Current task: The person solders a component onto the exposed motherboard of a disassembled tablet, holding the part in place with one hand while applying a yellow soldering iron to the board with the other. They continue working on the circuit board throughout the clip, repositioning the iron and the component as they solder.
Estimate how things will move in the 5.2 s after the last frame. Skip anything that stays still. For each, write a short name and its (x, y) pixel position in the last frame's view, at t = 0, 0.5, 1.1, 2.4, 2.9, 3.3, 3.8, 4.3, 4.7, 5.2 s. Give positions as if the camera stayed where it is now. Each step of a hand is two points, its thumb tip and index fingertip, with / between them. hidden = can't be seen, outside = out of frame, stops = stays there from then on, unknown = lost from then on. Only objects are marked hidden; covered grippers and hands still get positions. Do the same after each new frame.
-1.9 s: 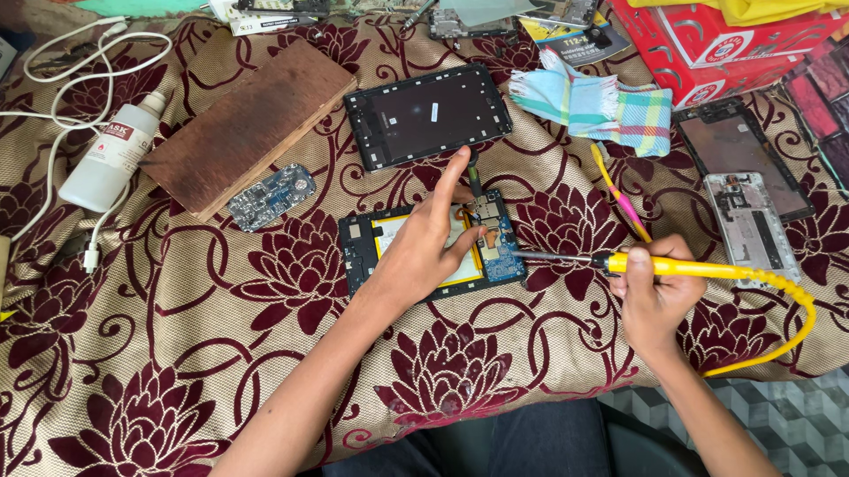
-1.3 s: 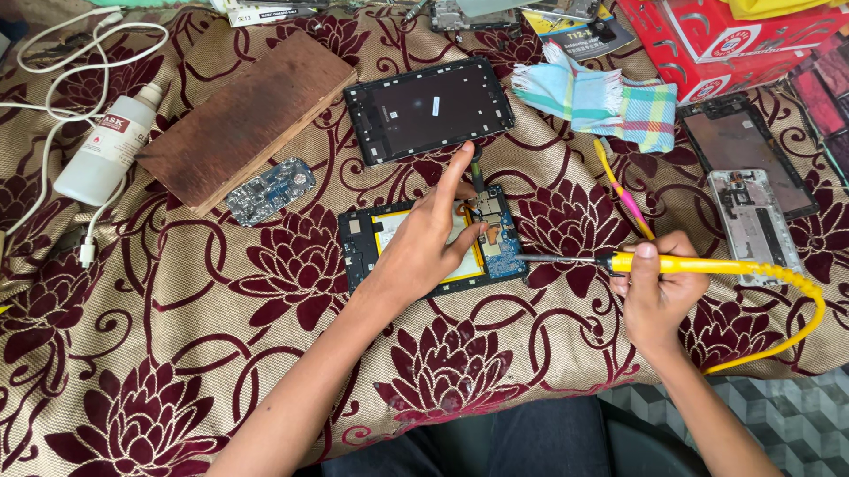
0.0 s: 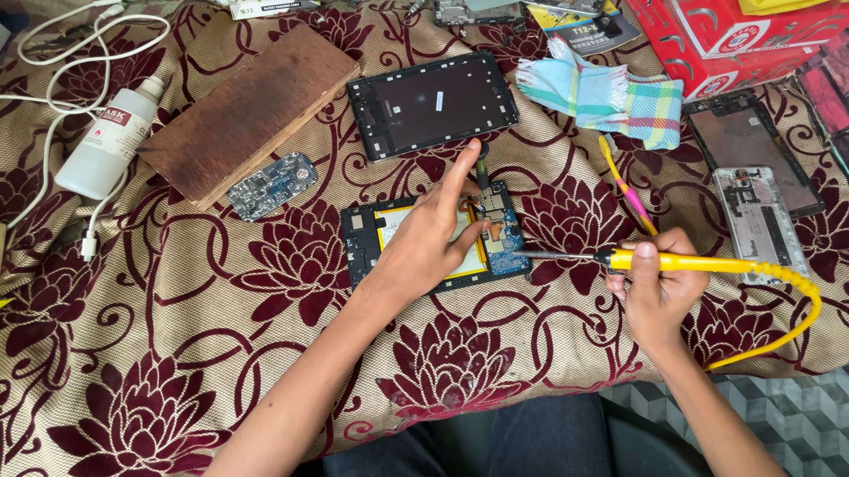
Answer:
yellow soldering iron: (662, 262) (666, 263) (667, 263) (670, 262) (671, 261) (682, 261) stops
right hand: (643, 242)/(637, 259) (646, 242)/(641, 259) (650, 243)/(644, 260) (651, 241)/(646, 259) (655, 242)/(650, 261) (668, 240)/(662, 259) stops

